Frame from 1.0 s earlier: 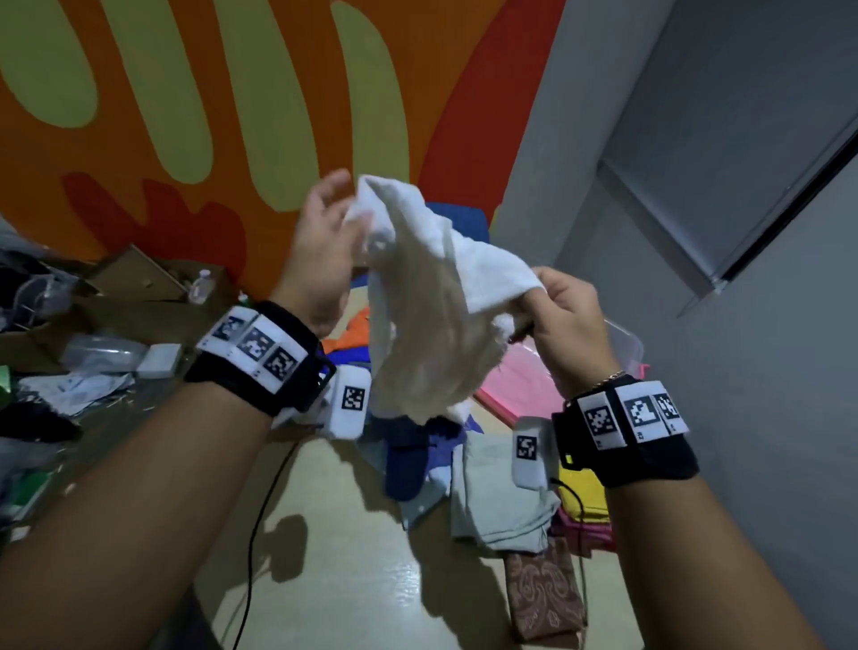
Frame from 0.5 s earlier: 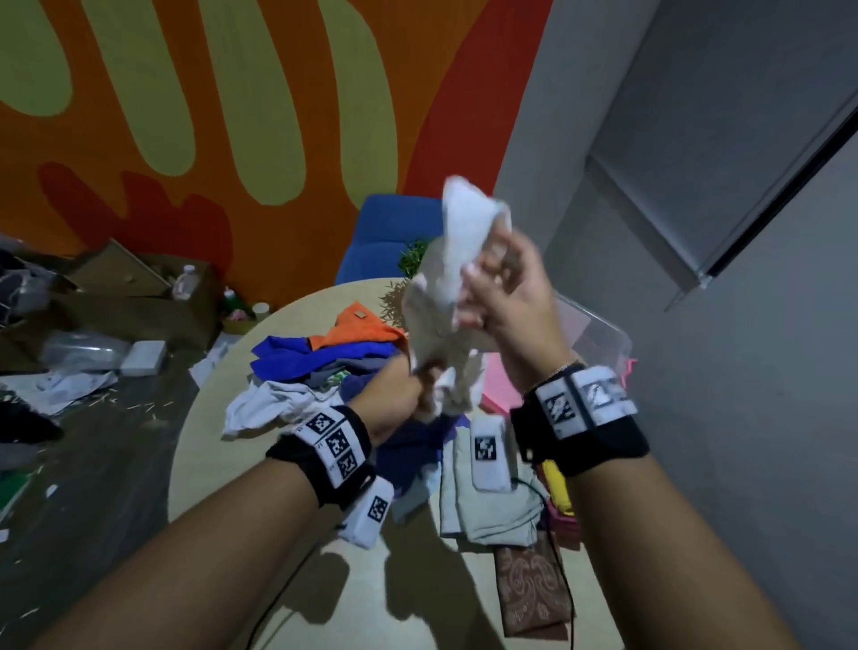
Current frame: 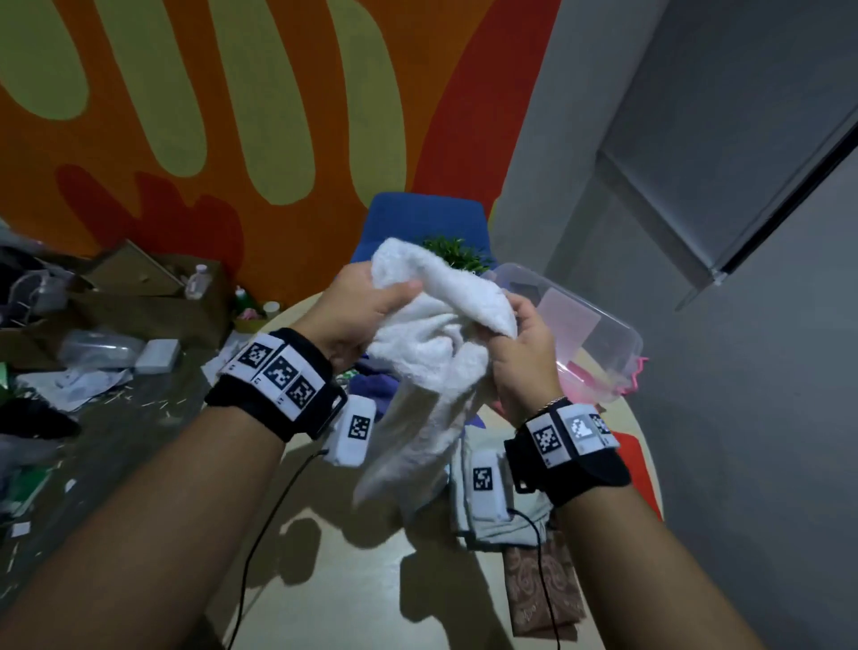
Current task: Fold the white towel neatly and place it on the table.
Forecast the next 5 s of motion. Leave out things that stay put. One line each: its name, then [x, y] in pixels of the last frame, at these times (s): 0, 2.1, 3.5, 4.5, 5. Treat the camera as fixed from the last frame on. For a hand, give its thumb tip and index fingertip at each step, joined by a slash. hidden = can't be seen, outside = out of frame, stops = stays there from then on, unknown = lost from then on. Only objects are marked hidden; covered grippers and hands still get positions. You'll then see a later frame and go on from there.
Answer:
white terry towel: [429, 362] [413, 384] [446, 315] [435, 446] [411, 530]
left hand: [421, 284]/[426, 275] [375, 247]/[379, 223] [320, 212]/[313, 199] [325, 282]/[324, 283] [301, 496]/[303, 492]
right hand: [473, 331]/[476, 301] [460, 415]/[451, 413] [599, 245]/[612, 227] [586, 314]/[577, 315] [530, 506]/[528, 516]

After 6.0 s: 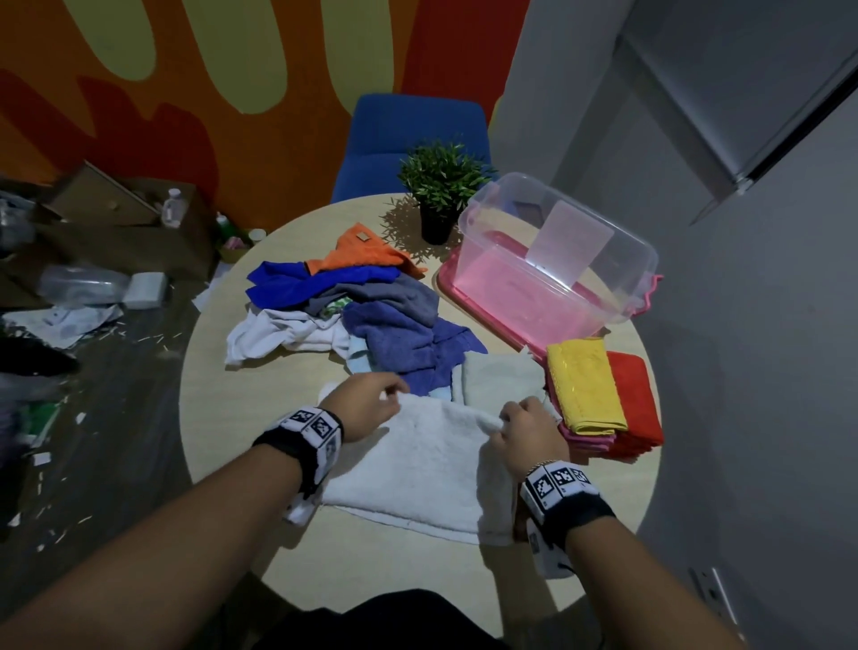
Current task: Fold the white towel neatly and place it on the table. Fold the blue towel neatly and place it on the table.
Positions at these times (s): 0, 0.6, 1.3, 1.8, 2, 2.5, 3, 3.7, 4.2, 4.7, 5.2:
white terry towel: [422, 466] [423, 375] [399, 437] [408, 468] [411, 469] [400, 477] [400, 444] [404, 400] [398, 443] [393, 487] [503, 394]
left hand: [397, 406]/[405, 392] [401, 301]/[420, 293] [377, 309]/[382, 303] [359, 477]/[367, 468] [357, 491]/[366, 487] [370, 442]/[351, 412] [410, 416]/[412, 385] [368, 427]/[382, 404] [366, 423]/[357, 422] [377, 478]/[379, 462] [467, 367]/[450, 363]
right hand: [495, 429]/[503, 419] [486, 350]/[490, 351] [479, 320]/[481, 319] [461, 480]/[452, 472] [461, 501]/[460, 491] [439, 506]/[455, 498] [411, 428]/[423, 369] [438, 430]/[431, 420] [438, 437]/[450, 408] [433, 496]/[425, 450] [485, 397]/[485, 389]

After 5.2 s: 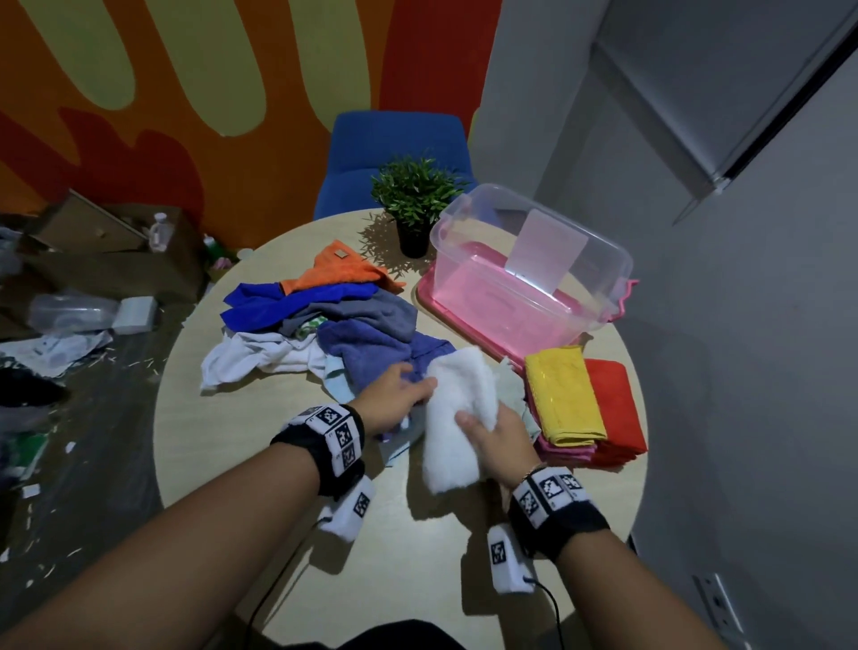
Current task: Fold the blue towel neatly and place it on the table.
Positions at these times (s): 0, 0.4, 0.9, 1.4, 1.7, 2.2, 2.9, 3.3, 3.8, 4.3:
white terry towel: [456, 415] [496, 398] [491, 398] [475, 409] stops
purplish-blue towel: [375, 351] [375, 351] [375, 351] [405, 354] [404, 331] [355, 387] [390, 329] [354, 392] [361, 450] [362, 468]
left hand: [440, 382]/[425, 379] [488, 419]/[469, 400] [395, 400]/[402, 359] [369, 331]/[379, 326] [387, 308]/[394, 302] [355, 321]/[356, 324] [277, 263]/[289, 272] [284, 314]/[292, 317] [295, 390]/[297, 385] [287, 505]/[295, 501]
right hand: [459, 412]/[460, 404] [514, 391]/[525, 360] [474, 436]/[481, 384] [457, 392]/[448, 355] [391, 346]/[401, 307] [384, 317]/[396, 311] [464, 258]/[456, 257] [449, 324]/[442, 331] [445, 389]/[442, 387] [450, 484]/[442, 485]

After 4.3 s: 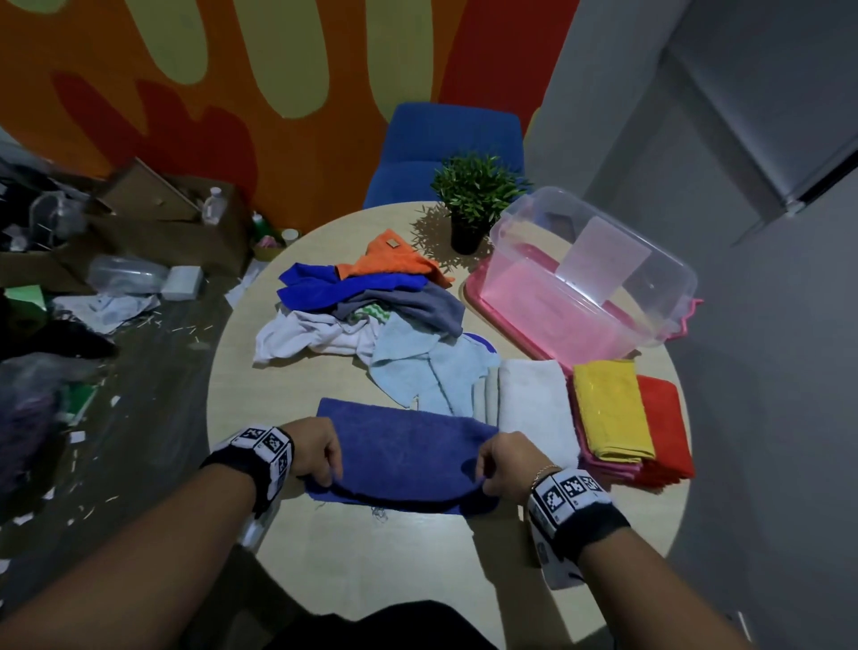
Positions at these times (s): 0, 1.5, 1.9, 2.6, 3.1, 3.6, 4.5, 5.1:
purplish-blue towel: [405, 456] [428, 389] [435, 354] [408, 463] [415, 431] [416, 421] [429, 394] [423, 432]
left hand: [329, 482]/[338, 479] [427, 329]/[425, 322] [401, 270]/[411, 265] [367, 506]/[351, 493] [386, 391]/[382, 386] [396, 462]/[404, 454] [400, 365]/[408, 358] [391, 426]/[397, 397]
right hand: [491, 483]/[485, 483] [474, 337]/[500, 332] [498, 277]/[486, 271] [448, 499]/[442, 500] [471, 386]/[457, 372] [429, 484]/[432, 447] [472, 369]/[471, 363] [453, 429]/[455, 403]

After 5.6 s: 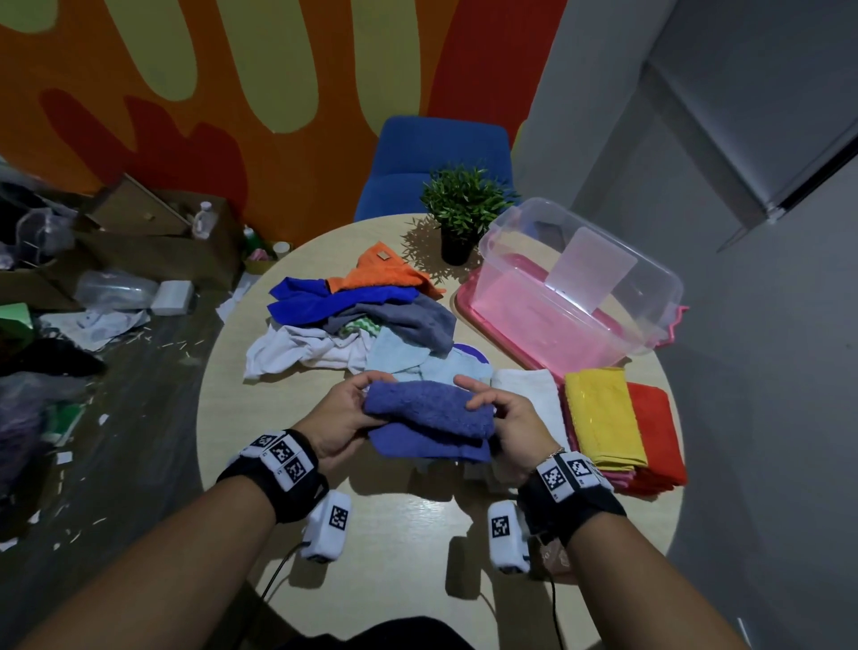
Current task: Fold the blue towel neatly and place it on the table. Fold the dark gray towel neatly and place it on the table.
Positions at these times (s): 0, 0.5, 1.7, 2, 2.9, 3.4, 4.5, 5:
purplish-blue towel: [429, 420] [434, 436] [541, 399] [537, 406] [543, 431] stops
dark gray towel: [406, 322] [406, 322] [406, 322] [406, 322] [436, 328] [425, 440] [424, 407] [471, 414]
left hand: [399, 423]/[397, 391] [392, 391]/[407, 403] [482, 409]/[495, 401] [426, 388]/[441, 380] [423, 285]/[427, 283] [409, 373]/[410, 359] [431, 338]/[447, 337] [446, 322]/[463, 329]
right hand: [465, 427]/[464, 412] [487, 442]/[473, 439] [514, 411]/[528, 373] [489, 429]/[512, 387] [462, 387]/[478, 346] [476, 400]/[469, 399] [429, 363]/[456, 321] [480, 362]/[478, 305]

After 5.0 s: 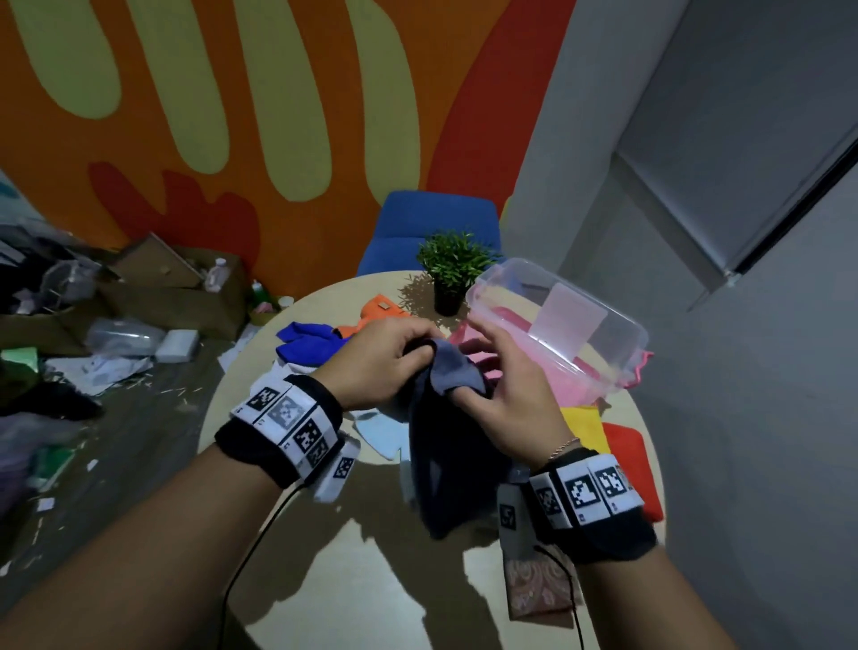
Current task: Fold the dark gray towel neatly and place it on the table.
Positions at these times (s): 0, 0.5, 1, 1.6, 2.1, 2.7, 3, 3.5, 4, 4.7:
dark gray towel: [453, 436] [450, 373] [419, 423] [398, 481] [395, 503] [403, 510] [420, 438] [418, 374] [438, 384] [430, 347]
left hand: [430, 347]/[444, 353] [348, 346]/[361, 344] [345, 356]/[348, 339] [331, 427]/[335, 425] [304, 518]/[315, 518] [428, 470]/[447, 428] [435, 389]/[458, 364] [417, 327]/[400, 322] [415, 320]/[409, 318] [417, 283]/[406, 277]
right hand: [458, 381]/[457, 333] [572, 292]/[557, 288] [520, 357]/[508, 357] [484, 453]/[472, 448] [470, 561]/[470, 554] [444, 475]/[449, 474] [453, 427]/[466, 415] [475, 347]/[475, 356] [492, 324]/[485, 318] [499, 303]/[504, 312]

